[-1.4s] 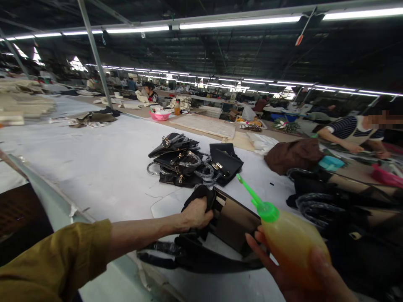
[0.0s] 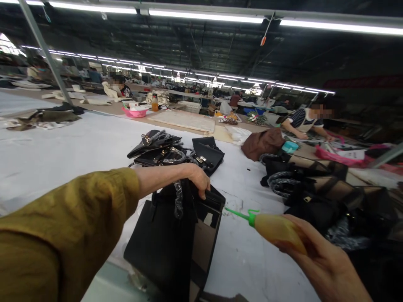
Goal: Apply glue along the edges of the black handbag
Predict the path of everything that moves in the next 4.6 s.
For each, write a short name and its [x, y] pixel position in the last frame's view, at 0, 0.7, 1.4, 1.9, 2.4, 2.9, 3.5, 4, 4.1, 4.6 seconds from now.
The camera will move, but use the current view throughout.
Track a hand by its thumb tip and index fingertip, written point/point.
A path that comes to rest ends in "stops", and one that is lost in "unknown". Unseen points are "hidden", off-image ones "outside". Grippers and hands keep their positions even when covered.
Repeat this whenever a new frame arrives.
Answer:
black handbag with tan interior: [176, 239] [177, 237] [176, 240] [177, 239] [176, 241] [176, 242] [186, 215] [181, 236] [181, 237] [173, 257]
glue bottle with green nozzle: hidden [265, 227] [267, 235] [265, 252] [261, 287] outside [250, 253] [251, 254] [249, 252] [248, 266]
left hand: [203, 200]/[205, 202] [203, 200]/[205, 202] [203, 201]/[205, 202] [203, 201]/[207, 204] [202, 204]/[208, 207] [200, 206]/[204, 209] [197, 197]/[199, 197] [196, 221]/[195, 216] [195, 223]/[194, 218] [181, 243]/[186, 239]

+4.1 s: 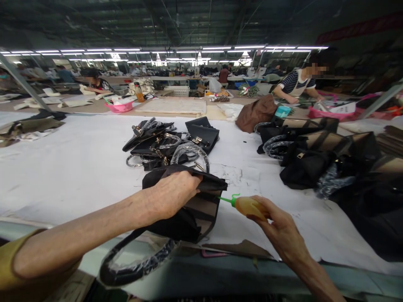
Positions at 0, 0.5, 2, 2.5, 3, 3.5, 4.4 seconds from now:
black handbag with tan interior: [186, 206] [182, 223] [179, 233] [179, 234] [179, 232] stops
glue bottle with green nozzle: [249, 207] [250, 218] [251, 243] [252, 262] [258, 265] [260, 279] outside
left hand: [196, 192]/[195, 189] [187, 211]/[192, 207] [171, 232]/[188, 225] [173, 231]/[189, 219] [177, 229]/[192, 216] [177, 226]/[193, 217] [179, 222]/[193, 213]
right hand: [251, 211]/[251, 200] [251, 222]/[249, 211] [250, 246]/[244, 241] [251, 264]/[243, 254] [256, 269]/[251, 256] [261, 285]/[250, 267] [267, 298]/[256, 281]

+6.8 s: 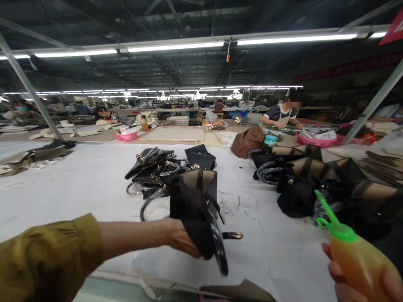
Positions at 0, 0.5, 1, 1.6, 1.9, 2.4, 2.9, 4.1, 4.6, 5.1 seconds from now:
black handbag with tan interior: [195, 206] [184, 206] [172, 207] [166, 211] [166, 213] [165, 204] [156, 210] [165, 201] [170, 238] [166, 249]
glue bottle with green nozzle: hidden [211, 156] [206, 164] [205, 169] [204, 167] [203, 171] [183, 173] [220, 190] [236, 195] [255, 201]

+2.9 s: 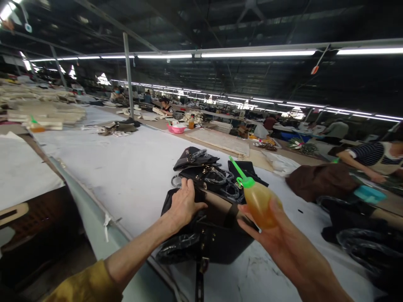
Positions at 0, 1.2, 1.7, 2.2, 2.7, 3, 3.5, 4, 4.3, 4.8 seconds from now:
black handbag with tan interior: [211, 226] [232, 227] [226, 273] [223, 287] [218, 285] [219, 289] [220, 292] [226, 280] [229, 277] [240, 245]
glue bottle with green nozzle: [259, 203] [316, 255] [356, 284] outside outside outside outside outside outside outside
left hand: [204, 207]/[193, 188] [239, 186]/[243, 187] [269, 236]/[268, 231] [271, 250]/[273, 243] [267, 251]/[264, 242] [267, 248]/[263, 243] [265, 244]/[265, 242] [266, 238]/[269, 241] [267, 233]/[267, 238] [272, 216]/[273, 219]
right hand: [272, 198]/[256, 192] [340, 250]/[308, 239] unknown

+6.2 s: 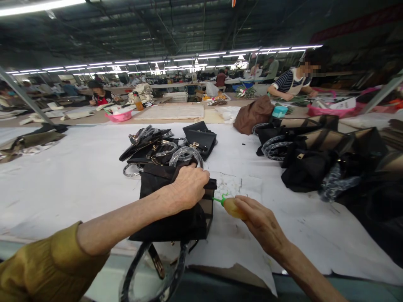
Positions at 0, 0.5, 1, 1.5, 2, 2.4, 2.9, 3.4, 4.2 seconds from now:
black handbag with tan interior: [176, 206] [177, 204] [176, 205] [176, 219] [174, 232] stops
glue bottle with green nozzle: [236, 208] [233, 204] [240, 202] [243, 213] [244, 216] [245, 219] [245, 220] [247, 230] [252, 251]
left hand: [199, 185]/[201, 183] [200, 183]/[202, 180] [199, 186]/[201, 183] [197, 199]/[201, 194] [193, 213]/[201, 203] [193, 216]/[202, 202] [192, 218]/[202, 203] [192, 216]/[202, 203] [193, 214]/[202, 203]
right hand: [246, 212]/[232, 205] [236, 208]/[233, 203] [240, 205]/[236, 197] [244, 217]/[237, 209] [243, 220]/[237, 209] [245, 223]/[240, 216] [245, 224]/[240, 217] [248, 234]/[241, 226] [254, 257]/[244, 243]

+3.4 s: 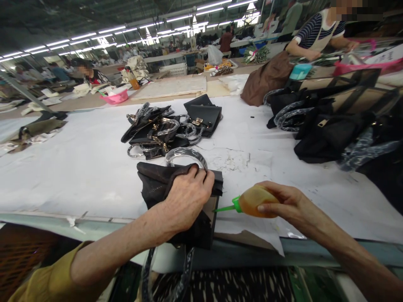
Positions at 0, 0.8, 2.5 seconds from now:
glue bottle with green nozzle: [257, 202] [263, 222] [271, 243]
right hand: [258, 206]/[251, 199] [266, 228]/[255, 215] [269, 241]/[261, 234]

